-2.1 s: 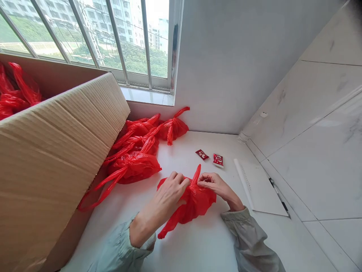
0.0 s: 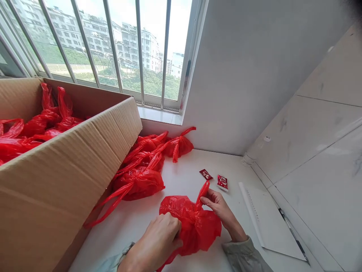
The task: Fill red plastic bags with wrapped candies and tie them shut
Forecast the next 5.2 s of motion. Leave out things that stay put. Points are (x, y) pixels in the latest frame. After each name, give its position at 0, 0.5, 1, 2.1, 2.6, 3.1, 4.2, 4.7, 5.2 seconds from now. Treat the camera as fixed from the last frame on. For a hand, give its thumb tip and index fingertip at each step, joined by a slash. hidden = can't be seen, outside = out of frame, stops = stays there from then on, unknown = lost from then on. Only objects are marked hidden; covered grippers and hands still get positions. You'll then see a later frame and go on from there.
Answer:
knotted red plastic bag of candies: (191, 223) (191, 219) (189, 204) (177, 160) (180, 164) stops
left hand: (173, 244)/(172, 244) (167, 237)/(173, 243) (176, 223)/(176, 234) (176, 194)/(179, 197) (155, 242)/(158, 251) outside outside unknown
right hand: (201, 198)/(200, 199) (203, 191)/(203, 191) (207, 175)/(208, 175) (185, 158)/(187, 157) (204, 180)/(205, 173) (210, 183)/(212, 175) (201, 205)/(195, 199) outside/(203, 253) (208, 271)/(202, 251)

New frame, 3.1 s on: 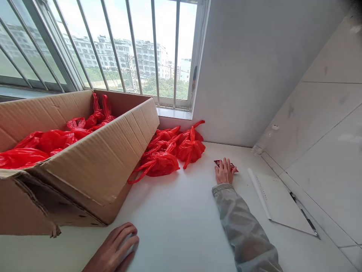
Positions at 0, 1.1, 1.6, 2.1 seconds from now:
right hand: (218, 167)/(220, 161) (209, 183)/(204, 180) (215, 238)/(211, 215) (214, 225)/(210, 215)

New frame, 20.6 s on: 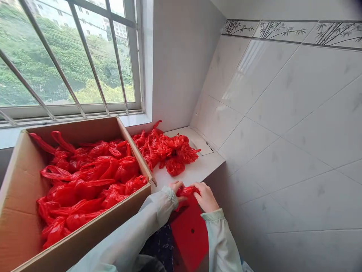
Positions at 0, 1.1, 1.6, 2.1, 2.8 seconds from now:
bunch of crumpled red plastic bags: (175, 153) (175, 149) (173, 144) stops
small crumpled red plastic bag: (188, 194) (183, 171) (182, 164) (182, 158) (181, 159)
left hand: (186, 196)/(184, 191) (179, 171)/(183, 166) unknown

